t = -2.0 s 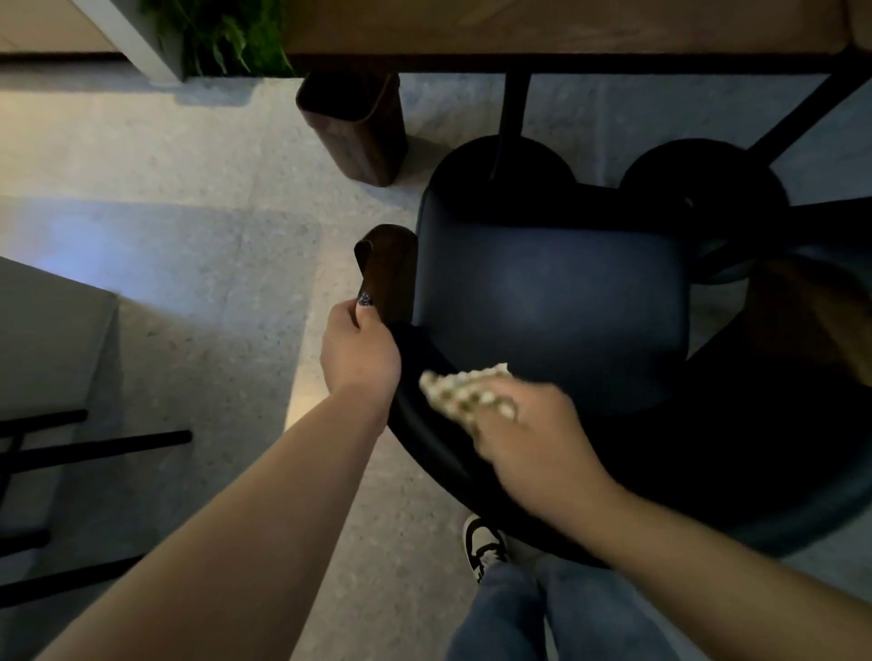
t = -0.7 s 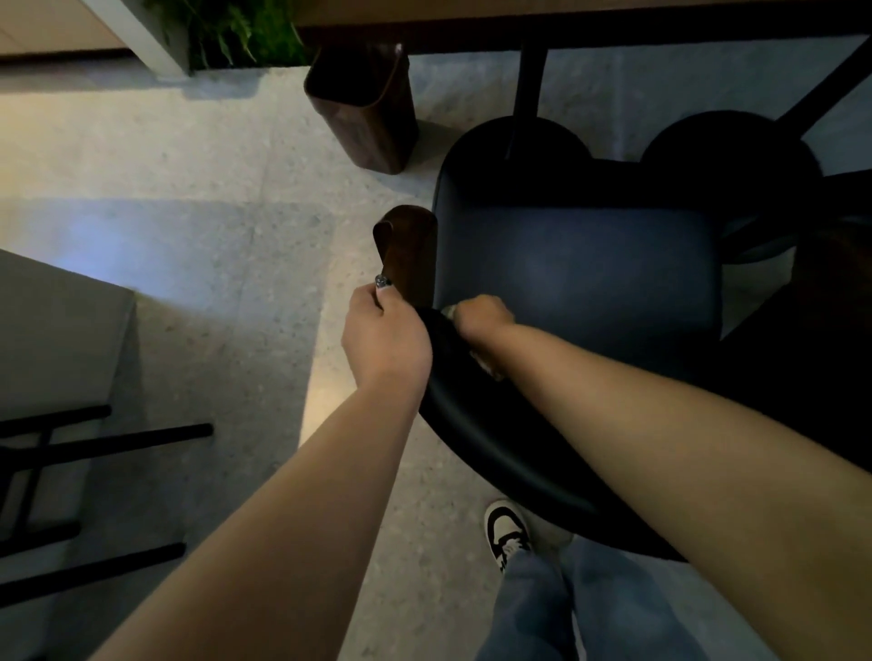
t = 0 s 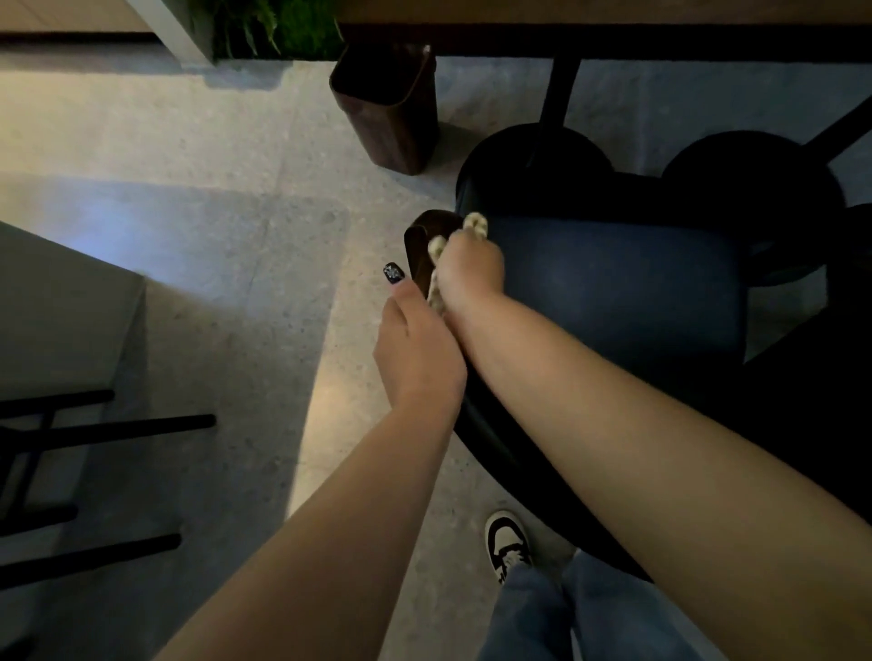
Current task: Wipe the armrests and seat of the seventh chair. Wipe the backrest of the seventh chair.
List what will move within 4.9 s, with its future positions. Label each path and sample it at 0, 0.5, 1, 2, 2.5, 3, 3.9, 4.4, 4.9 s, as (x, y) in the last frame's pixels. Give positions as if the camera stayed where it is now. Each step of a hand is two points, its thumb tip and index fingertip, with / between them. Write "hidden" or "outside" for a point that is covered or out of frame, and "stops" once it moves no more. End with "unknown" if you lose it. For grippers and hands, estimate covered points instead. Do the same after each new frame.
green and white checkered cloth: (447, 252) (394, 236) (466, 263) (482, 369) (413, 427) (437, 420) (453, 402) (442, 403) (415, 353)
left hand: (392, 270)/(424, 281) (406, 298)/(436, 303) (406, 299)/(433, 294) (426, 318)/(462, 299) unknown
right hand: (461, 241)/(450, 253) (384, 225)/(407, 253) (465, 228)/(451, 240) (488, 386)/(483, 400) (464, 425)/(457, 398) (427, 457)/(439, 421) (458, 435)/(443, 400) (453, 428)/(451, 400) (428, 386)/(428, 354)

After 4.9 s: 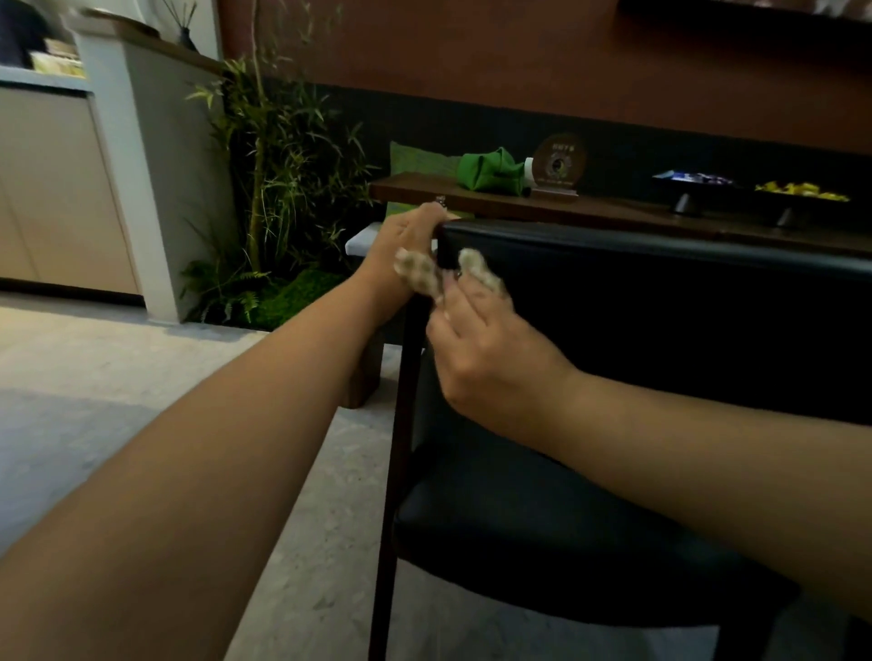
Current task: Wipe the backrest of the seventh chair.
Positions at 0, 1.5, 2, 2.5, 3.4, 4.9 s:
green and white checkered cloth: (447, 277) hidden (492, 433) (543, 453) (591, 514) (765, 382)
left hand: (453, 233)/(450, 235) (458, 211)/(475, 229) (457, 202)/(474, 232) (526, 198)/(530, 242) (513, 202)/(530, 234) (629, 204)/(589, 262)

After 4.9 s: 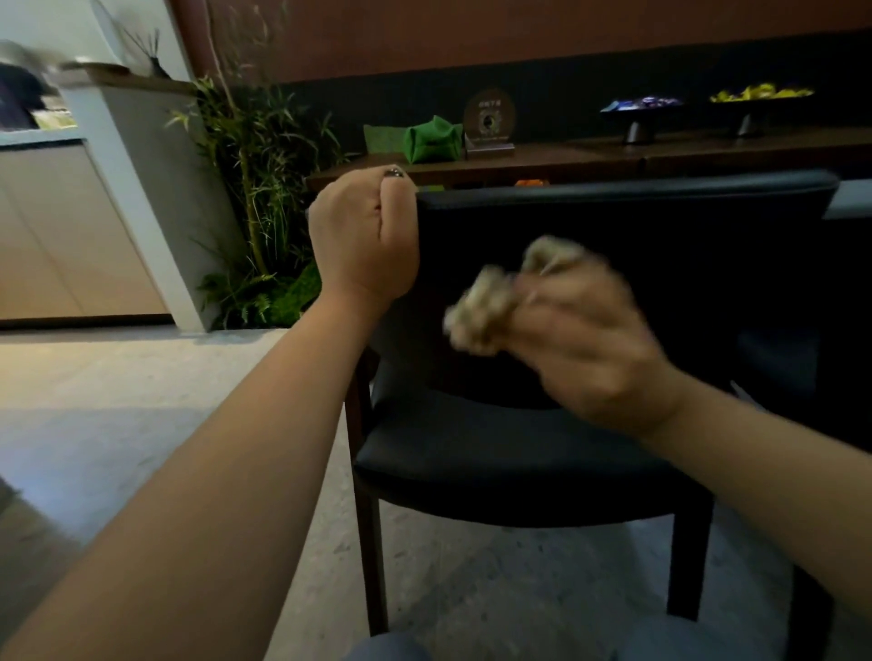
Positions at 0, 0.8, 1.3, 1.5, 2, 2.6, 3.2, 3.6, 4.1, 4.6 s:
green and white checkered cloth: (504, 297) (551, 252) (596, 202) (644, 214) (853, 185) (759, 293) (757, 311) (470, 416) outside (767, 236)
left hand: (387, 174)/(397, 224) (388, 173)/(401, 226) (391, 172)/(414, 212) (489, 153)/(455, 218) (729, 148)/(643, 213) (722, 146)/(640, 218) (716, 145)/(622, 217) (717, 143)/(635, 213) (660, 157)/(558, 223) (647, 161)/(552, 230)
right hand: (498, 368)/(477, 343) (565, 287)/(548, 288) (604, 264)/(583, 234) (627, 278)/(625, 230) (831, 226)/(838, 182) (759, 286)/(738, 301) (746, 301)/(716, 310) (494, 410)/(470, 388) (863, 347)/outside (683, 300)/(737, 234)

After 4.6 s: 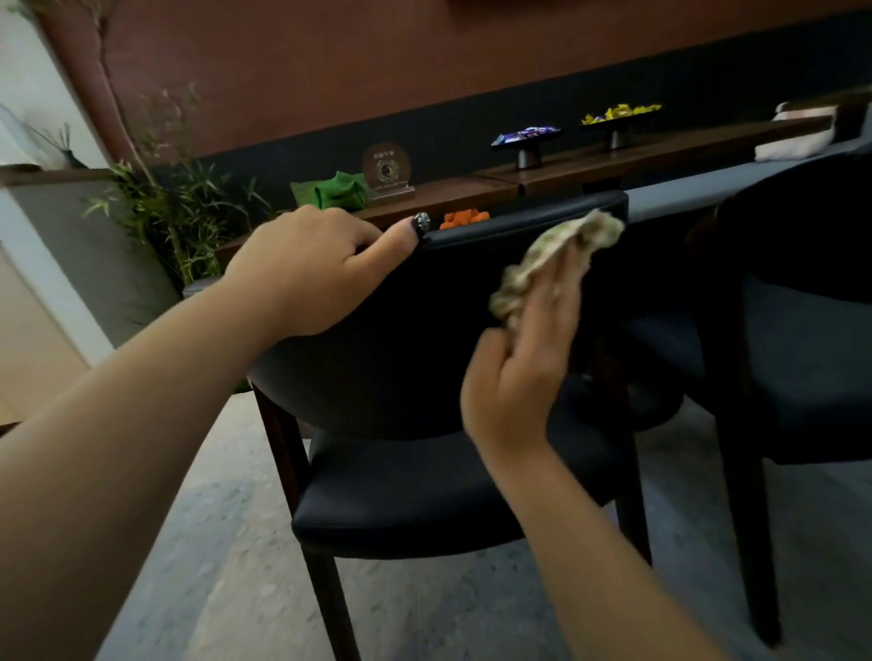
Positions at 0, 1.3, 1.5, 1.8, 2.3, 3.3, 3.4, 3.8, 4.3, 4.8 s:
green and white checkered cloth: (555, 259) (342, 411) (374, 368) (438, 350) (634, 240) (429, 436) (516, 391) (523, 243) (453, 394) (387, 521)
left hand: (418, 221)/(371, 286) (381, 214)/(345, 253) (385, 219)/(346, 256) (386, 224)/(338, 270) (545, 214)/(473, 247) (548, 215)/(487, 249) (523, 228)/(486, 257) (437, 201)/(407, 264) (359, 287)/(359, 226) (338, 556)/(334, 514)
right hand: (505, 322)/(535, 260) (393, 420)/(365, 411) (426, 377)/(394, 363) (433, 377)/(423, 343) (623, 281)/(630, 245) (425, 427)/(467, 397) (475, 414)/(535, 354) (493, 311)/(514, 248) (451, 424)/(444, 378) (409, 515)/(385, 509)

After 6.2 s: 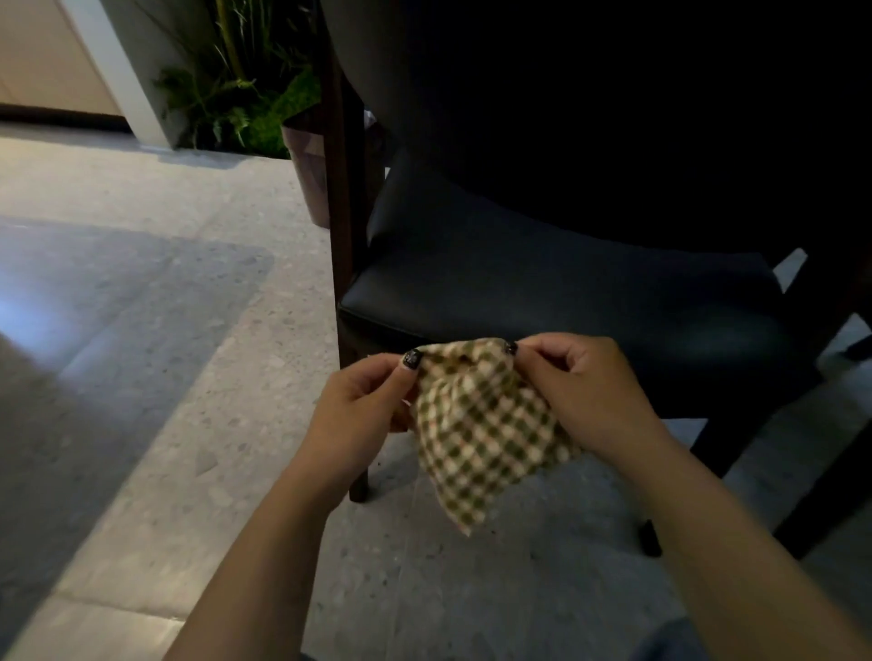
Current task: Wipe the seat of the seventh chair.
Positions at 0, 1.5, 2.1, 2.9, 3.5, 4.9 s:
green and white checkered cloth: (480, 423) (537, 405) (524, 365) (461, 383) (417, 407) (464, 443)
left hand: (408, 359)/(432, 375) (466, 479)/(473, 448) (428, 377)/(443, 339) (399, 357)/(403, 305) (376, 351)/(390, 294) (433, 367)/(455, 377)
right hand: (509, 345)/(495, 363) (572, 341)/(555, 337) (611, 339)/(614, 306) (557, 369)/(530, 375) (454, 431)/(400, 440) (489, 385)/(483, 412)

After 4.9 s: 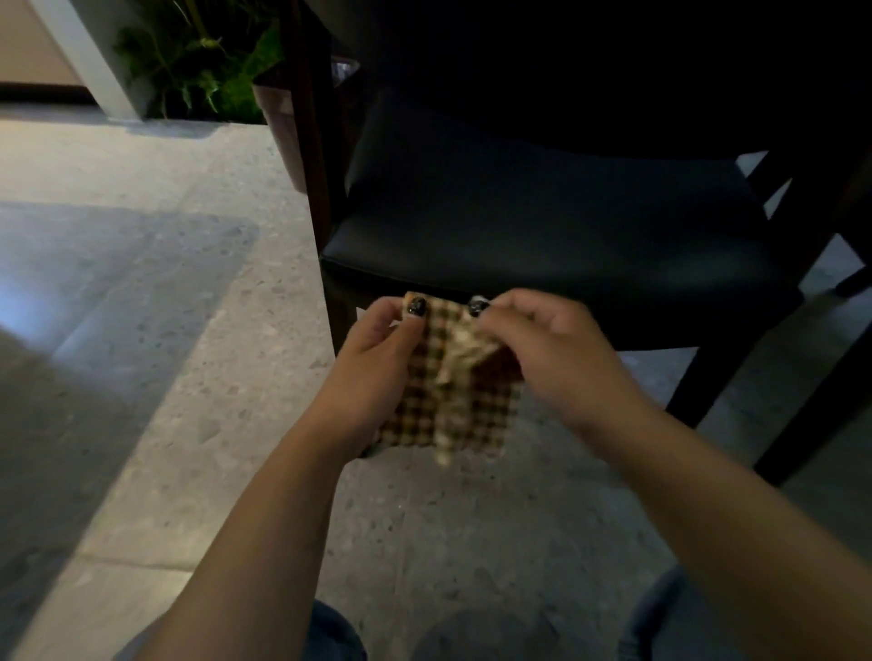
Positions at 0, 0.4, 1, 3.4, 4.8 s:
green and white checkered cloth: (450, 375) (430, 344) (366, 232) (348, 268) (798, 303)
left hand: (415, 304)/(438, 314) (397, 312)/(411, 290) (313, 310)/(347, 306) (344, 367)/(362, 353) (459, 305)/(462, 293)
right hand: (470, 315)/(465, 341) (436, 314)/(473, 283) (345, 270)/(329, 237) (362, 320)/(347, 306) (751, 323)/(797, 291)

